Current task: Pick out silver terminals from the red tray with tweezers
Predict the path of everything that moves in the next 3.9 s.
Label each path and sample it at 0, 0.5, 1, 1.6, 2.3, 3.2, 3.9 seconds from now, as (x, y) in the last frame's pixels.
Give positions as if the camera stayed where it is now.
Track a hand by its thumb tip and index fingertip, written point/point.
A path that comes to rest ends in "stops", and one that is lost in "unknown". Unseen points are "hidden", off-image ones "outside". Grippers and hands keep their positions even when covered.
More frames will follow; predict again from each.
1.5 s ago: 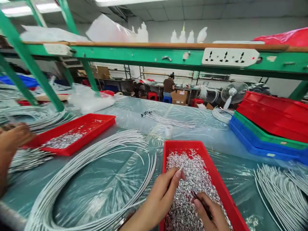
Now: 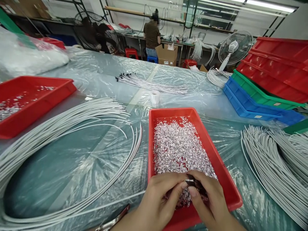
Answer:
black tweezers: (196, 184) (194, 183) (195, 185) (196, 189) (197, 188) (209, 183) (203, 184)
white cable: (118, 200) (121, 197) (124, 194) (123, 195) (124, 192) (125, 191) (127, 192)
left hand: (184, 183)/(198, 182) (183, 184)/(196, 182) (183, 185)/(195, 187) (179, 191)/(190, 190) (181, 187)/(192, 182) (184, 181)/(191, 178) (184, 182)/(189, 189)
right hand: (191, 187)/(185, 177) (190, 187)/(184, 176) (190, 191)/(183, 173) (190, 197)/(185, 175) (189, 193)/(185, 173) (196, 184)/(191, 178) (195, 184)/(190, 179)

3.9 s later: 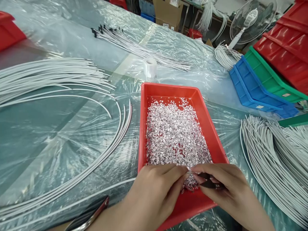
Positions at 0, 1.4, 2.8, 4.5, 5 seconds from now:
black tweezers: (210, 182) (209, 172) (216, 181) (213, 150) hidden
white cable: (107, 189) (111, 191) (93, 207) outside hidden
left hand: (184, 176)/(189, 183) (184, 176)/(188, 186) (185, 171)/(184, 188) (183, 162)/(186, 179) unknown
right hand: (199, 180)/(194, 174) (192, 173)/(192, 180) (191, 175)/(193, 174) (205, 146)/(210, 157) unknown

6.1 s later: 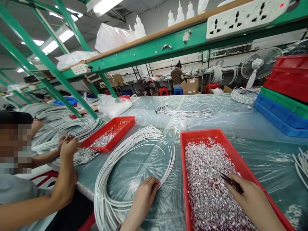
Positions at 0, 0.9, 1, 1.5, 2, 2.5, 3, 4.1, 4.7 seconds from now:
black tweezers: (232, 183) (233, 184) (233, 185) (229, 188) (228, 194) (226, 194) (224, 195) (222, 196) (222, 196)
white cable: (161, 180) (154, 196) (156, 194) (160, 191) (166, 190) (171, 188) (170, 188) (171, 187) (173, 187)
left hand: (160, 183)/(160, 188) (203, 169)/(212, 178) (204, 172)/(212, 181) (210, 183)/(218, 188) (211, 186)/(208, 205) (211, 189)/(210, 208) (213, 194)/(214, 210) (211, 201)/(224, 193) (211, 196)/(222, 195)
right hand: (225, 181)/(226, 184) (222, 179)/(230, 190) (220, 180)/(229, 191) (218, 188)/(223, 189) (218, 194)/(219, 195) (216, 193)/(218, 195) (216, 195)/(218, 197) (214, 197)/(215, 197) (215, 196)/(214, 197)

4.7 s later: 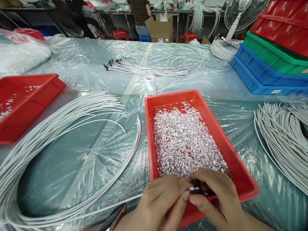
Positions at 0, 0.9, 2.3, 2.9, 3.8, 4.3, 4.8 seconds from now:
black tweezers: (201, 188) (199, 191) (201, 190) (210, 189) outside outside outside
white cable: (117, 204) (116, 198) (121, 191) (106, 200) (104, 207) (108, 204) (109, 204)
left hand: (185, 192)/(201, 185) (182, 194)/(193, 191) (181, 207)/(192, 192) (172, 188)/(182, 177) (179, 200)/(188, 189) (176, 214)/(190, 192) (179, 222)/(192, 197)
right hand: (192, 197)/(189, 187) (193, 205)/(188, 184) (191, 197)/(187, 171) (196, 207)/(193, 175) (201, 194)/(193, 189) (199, 197)/(194, 191) (199, 198)/(194, 195)

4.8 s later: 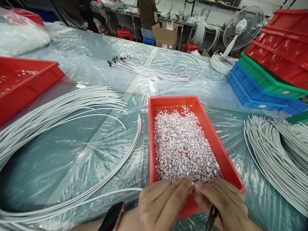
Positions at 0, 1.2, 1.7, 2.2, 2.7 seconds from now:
white cable: (118, 191) (124, 194) (125, 193) (126, 196) (127, 197)
left hand: (183, 207)/(192, 188) (184, 190)/(193, 186) (183, 189)/(193, 185) (183, 186)/(191, 189) (183, 182)/(190, 196)
right hand: (198, 190)/(195, 187) (199, 189)/(194, 187) (198, 189)/(193, 187) (196, 186)/(194, 186) (196, 184)/(193, 185)

